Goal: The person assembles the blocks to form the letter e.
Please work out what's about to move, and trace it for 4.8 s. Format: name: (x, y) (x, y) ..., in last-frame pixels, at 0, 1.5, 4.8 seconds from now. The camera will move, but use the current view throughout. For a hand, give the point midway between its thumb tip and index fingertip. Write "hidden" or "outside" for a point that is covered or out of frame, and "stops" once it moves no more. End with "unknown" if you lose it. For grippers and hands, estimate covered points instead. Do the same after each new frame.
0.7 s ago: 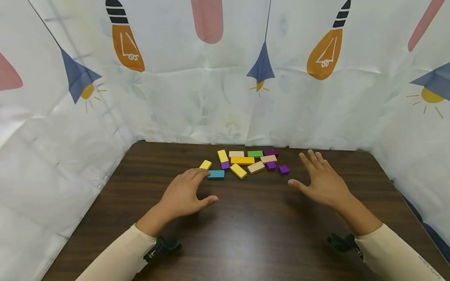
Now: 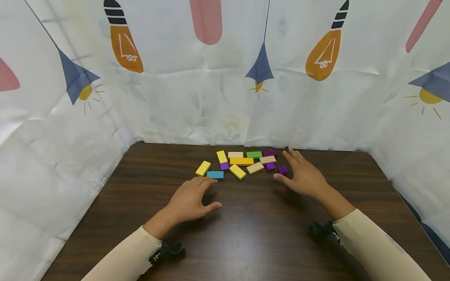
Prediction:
right hand: (271, 164) (245, 160) unknown

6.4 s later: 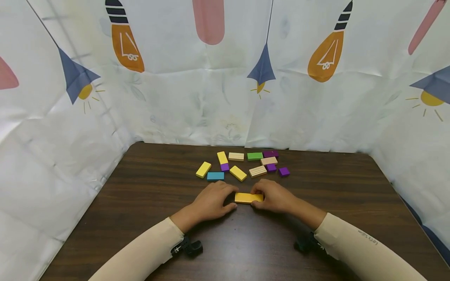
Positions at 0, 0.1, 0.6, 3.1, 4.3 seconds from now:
long orange block: (249, 198) (248, 198) (241, 198) (236, 197) (242, 195)
striped natural wood block: (258, 171) (258, 171) (258, 171) hidden (267, 195)
left hand: (227, 200) (228, 200) (226, 200) (218, 199) (225, 198)

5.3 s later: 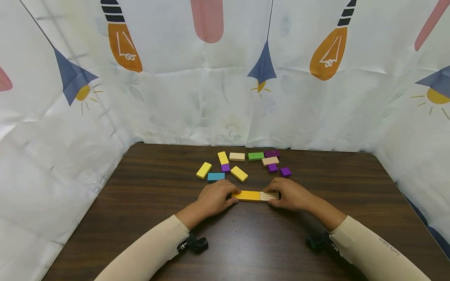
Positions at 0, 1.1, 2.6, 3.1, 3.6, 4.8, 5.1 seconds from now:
dark purple rectangular block: (272, 154) (272, 154) hidden hidden (279, 155) (279, 179) (277, 183)
right hand: (256, 200) (261, 173) unknown

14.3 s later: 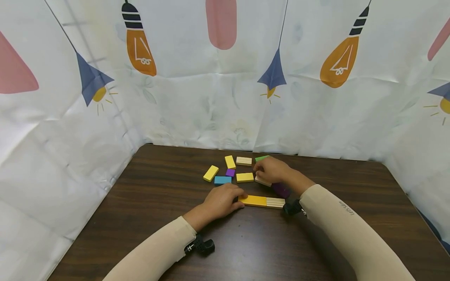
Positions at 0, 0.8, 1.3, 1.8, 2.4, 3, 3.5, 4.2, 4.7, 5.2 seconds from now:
left hand: (236, 203) (235, 203) (235, 203) (236, 203) (236, 203) (230, 196) (213, 184) (212, 185) (217, 187) (219, 188)

